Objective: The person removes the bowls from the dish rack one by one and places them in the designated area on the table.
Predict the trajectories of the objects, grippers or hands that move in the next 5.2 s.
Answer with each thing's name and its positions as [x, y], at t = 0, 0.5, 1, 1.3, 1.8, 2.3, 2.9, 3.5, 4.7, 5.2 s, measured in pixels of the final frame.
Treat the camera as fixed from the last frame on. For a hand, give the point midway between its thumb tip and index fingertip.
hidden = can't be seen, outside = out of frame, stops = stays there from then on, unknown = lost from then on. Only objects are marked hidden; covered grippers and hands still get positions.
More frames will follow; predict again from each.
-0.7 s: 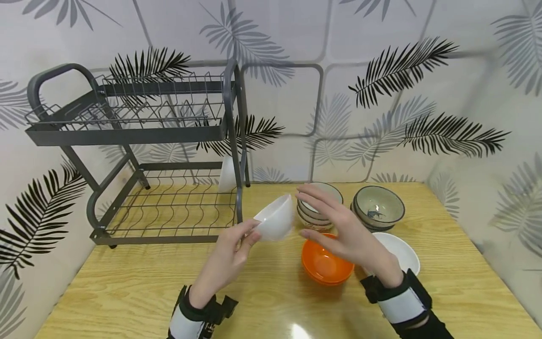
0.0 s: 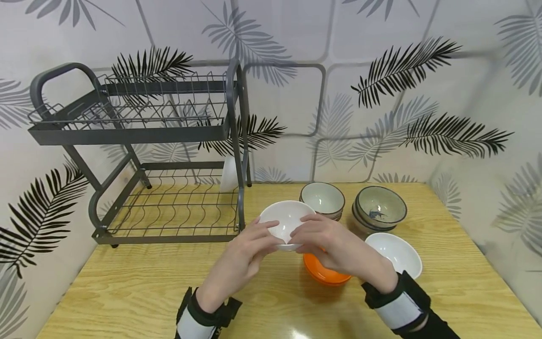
white bowl: [286, 224] [304, 221] [339, 222] [358, 225] [381, 231] [388, 243] [393, 252] stops
left hand: [281, 242] [288, 235] [286, 230] [285, 228] [284, 228] [284, 228] [285, 229] [281, 227] [270, 219] [253, 208]
right hand: [294, 242] [315, 241] [341, 239] [357, 245] [375, 250] [380, 260] [381, 269] [370, 255] [314, 228] [308, 225]

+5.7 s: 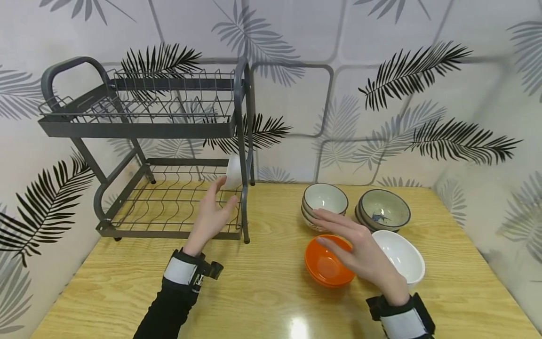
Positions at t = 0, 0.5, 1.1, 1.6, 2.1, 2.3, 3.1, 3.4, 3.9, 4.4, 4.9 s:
white bowl: [235, 172] [235, 172] [234, 171] [231, 173] [217, 163] [213, 163] [263, 195] [276, 205] [314, 203] [365, 213] [393, 236]
left hand: [236, 185] [232, 176] [236, 174] [229, 176] [216, 170] [213, 175] [258, 218] [268, 224] [276, 217] [273, 215] [271, 216]
right hand: [312, 227] [314, 228] [314, 233] [314, 233] [310, 230] [308, 222] [292, 182] [293, 189] [328, 189] [375, 202] [401, 221]

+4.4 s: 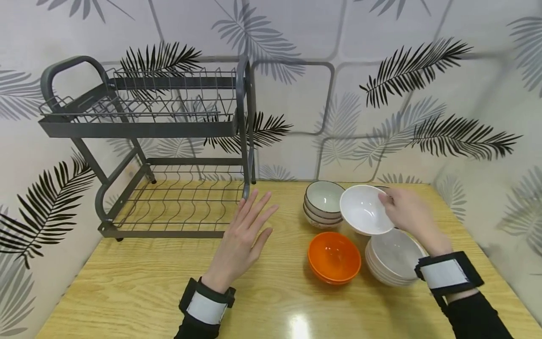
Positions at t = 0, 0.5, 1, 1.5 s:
white bowl: [368, 210] [395, 232] [401, 247] [400, 251]
right hand: [376, 199] [402, 218] [402, 226] [401, 230]

